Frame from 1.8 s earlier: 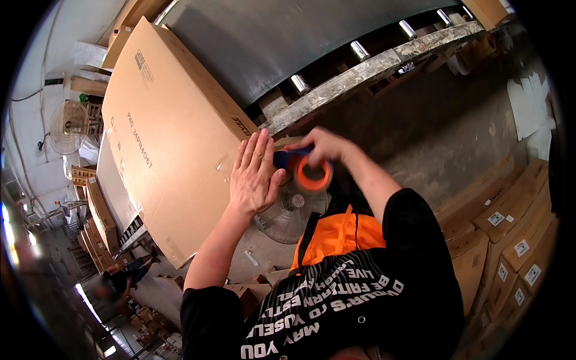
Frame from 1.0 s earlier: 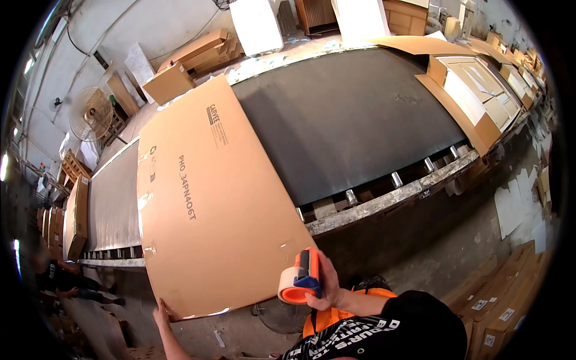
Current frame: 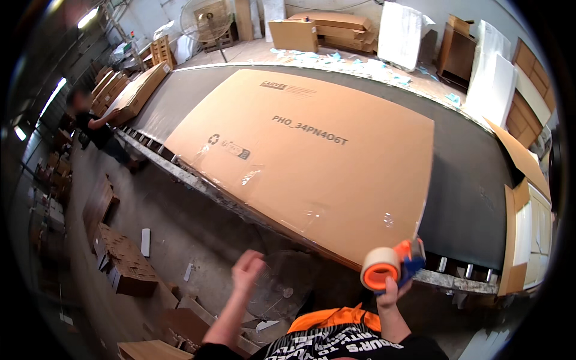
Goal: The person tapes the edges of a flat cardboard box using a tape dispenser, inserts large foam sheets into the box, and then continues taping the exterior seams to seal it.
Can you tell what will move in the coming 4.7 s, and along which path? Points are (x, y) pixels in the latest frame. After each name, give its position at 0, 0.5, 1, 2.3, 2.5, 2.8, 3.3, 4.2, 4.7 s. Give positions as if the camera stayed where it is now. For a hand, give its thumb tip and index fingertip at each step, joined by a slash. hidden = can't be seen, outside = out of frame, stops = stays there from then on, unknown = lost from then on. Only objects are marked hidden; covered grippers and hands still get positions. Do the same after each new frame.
orange and blue tape dispenser: (392, 265) (398, 282) (432, 185) (371, 123) stops
large flat printed cardboard box: (311, 157) (305, 169) (305, 142) (329, 155) (326, 153) (359, 183) (413, 226) (390, 229) (398, 221)
left hand: (261, 263)/(260, 257) (166, 159)/(171, 157) (176, 202)/(181, 197) (203, 154)/(196, 160) (198, 159)/(189, 162) (215, 196)/(199, 194) (301, 281)/(282, 279) (332, 294)/(354, 279) (370, 318)/(394, 287)
right hand: (390, 280)/(403, 255) (382, 280)/(394, 264) (427, 197)/(431, 181) (330, 274)/(322, 283) (333, 270)/(328, 284) (402, 267)/(399, 278) (475, 232)/(470, 231) (430, 305)/(443, 295) (436, 303)/(420, 299)

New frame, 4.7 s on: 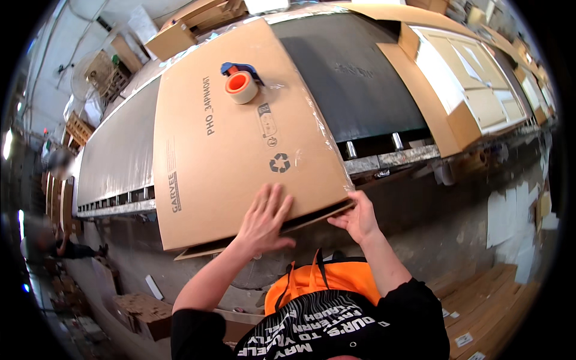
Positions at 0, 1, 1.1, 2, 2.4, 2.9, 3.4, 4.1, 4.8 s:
orange and blue tape dispenser: (241, 83) (295, 169) (297, 210) (307, 281) (190, 270) (167, 270) (237, 273) (241, 260) (142, 269)
large flat printed cardboard box: (239, 139) (211, 160) (212, 160) (213, 167) (196, 165) (190, 170) (197, 160) (212, 168) (164, 191)
left hand: (286, 238)/(283, 198) (294, 217)/(297, 184) (296, 216)/(295, 181) (247, 235)/(243, 205) (188, 242)/(175, 223) (181, 239)/(171, 223) (173, 244)/(162, 229) (202, 240)/(206, 233) (182, 246)/(189, 241)
right hand: (350, 194)/(337, 197) (321, 157)/(317, 129) (321, 188)/(321, 169) (313, 274)/(322, 260) (221, 261)/(222, 243) (187, 269)/(192, 262) (253, 268)/(255, 251) (251, 265)/(262, 241) (153, 270)/(164, 257)

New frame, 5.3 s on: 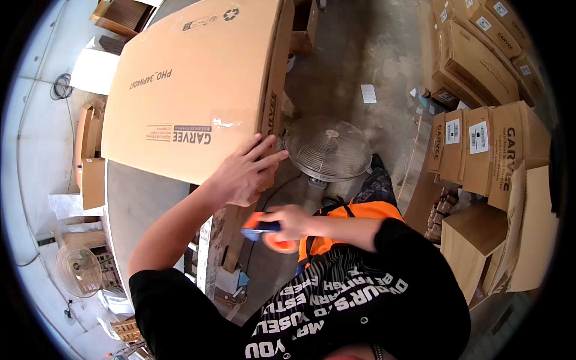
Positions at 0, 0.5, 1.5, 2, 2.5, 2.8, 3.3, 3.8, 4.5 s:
orange and blue tape dispenser: (268, 232) (256, 232) (234, 255) (357, 101) (279, 6) (323, 50) (291, 24) (304, 88) (257, 41)
large flat printed cardboard box: (193, 90) (202, 100) (201, 86) (197, 66) (201, 29) (196, 37) (192, 44) (185, 47) (165, 58)
left hand: (259, 198)/(273, 168) (253, 203)/(272, 172) (260, 211)/(267, 192) (284, 53)/(289, 29) (297, 19)/outside (291, 29)/(257, 12) (284, 38)/(258, 20) (285, 37)/(257, 24) (239, 67)/(230, 84)
right hand: (272, 233)/(257, 215) (258, 237)/(253, 215) (247, 254)/(234, 247) (363, 103)/(351, 87) (292, 2)/(272, 6) (331, 47)/(310, 51) (300, 20)/(278, 23) (314, 81)/(294, 88) (271, 44)/(246, 29)

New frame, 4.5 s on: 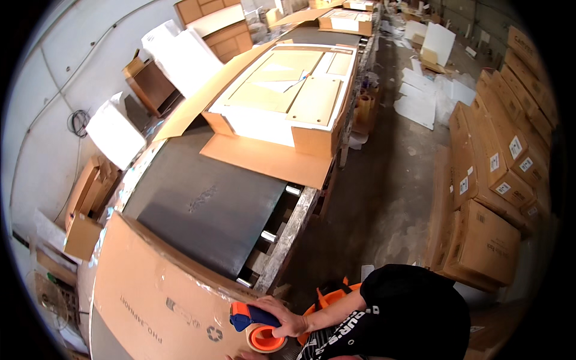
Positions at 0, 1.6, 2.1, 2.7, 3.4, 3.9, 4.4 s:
orange and blue tape dispenser: (257, 327) (370, 53) (321, 60) hidden hidden hidden hidden
left hand: (237, 350)/(228, 354) (377, 59)/(368, 58) (327, 62)/(323, 62) (354, 56)/(348, 53) (393, 57)/(388, 50) (433, 77)/(432, 76) (435, 94)/(434, 95)
right hand: (271, 332)/(249, 301) (427, 81)/(426, 72) (446, 112)/(445, 113) (436, 79)/(435, 81) (447, 98)/(449, 101) (440, 103)/(440, 105) (439, 115)/(438, 116)

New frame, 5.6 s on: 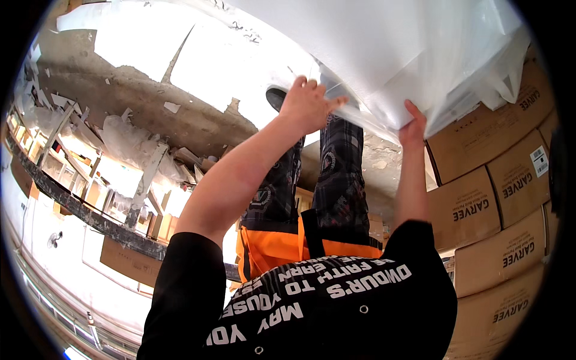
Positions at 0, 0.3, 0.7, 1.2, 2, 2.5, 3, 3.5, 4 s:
stack of white foam sheets: (387, 49) (372, 25) (464, 41) hidden outside hidden hidden hidden (137, 282)
clear plastic wrap: (405, 90) (486, 67) hidden hidden hidden hidden hidden hidden hidden
left hand: (326, 107)/(343, 97) (351, 150)/(366, 135) (402, 133)/(410, 109) (330, 320)/(255, 228) (309, 234)/(337, 195) unknown
right hand: (405, 103)/(405, 93) (417, 128)/(415, 103) (485, 205)/(479, 150) (400, 323)/(412, 276) (452, 329)/(465, 290) unknown

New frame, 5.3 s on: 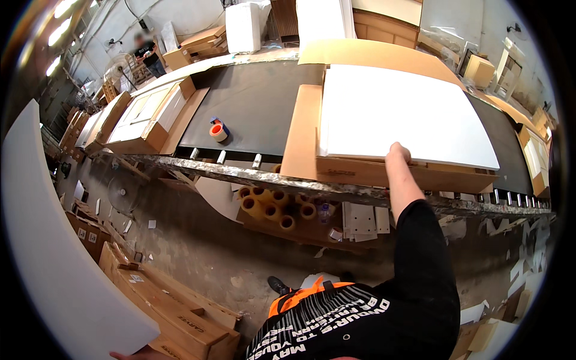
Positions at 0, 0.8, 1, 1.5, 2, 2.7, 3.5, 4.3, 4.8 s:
stack of white foam sheets: (54, 261) (92, 147) (83, 132) (93, 126) (78, 152) (64, 159) (89, 103) (429, 79) (499, 75)
white foam sheet: (400, 115) (340, 100) stops
white foam sheet: hidden hidden hidden hidden (142, 91) (130, 115) (144, 90) stops
left hand: (107, 350)/(103, 334) (86, 257)/(89, 247) (88, 246)/(90, 234) (94, 207)/(96, 198) (78, 180)/(84, 182) (64, 184)/(66, 191) (84, 141)/(89, 142) (207, 145)/(214, 144) (210, 141)/(212, 128)
right hand: (402, 151)/(405, 158) (180, 81)/(192, 65) (164, 87)/(171, 86) (143, 106)/(148, 92) (115, 50)/(118, 35) (135, 131)/(129, 130) (119, 136)/(129, 120) (359, 132)/(384, 140) (337, 148)/(350, 147)

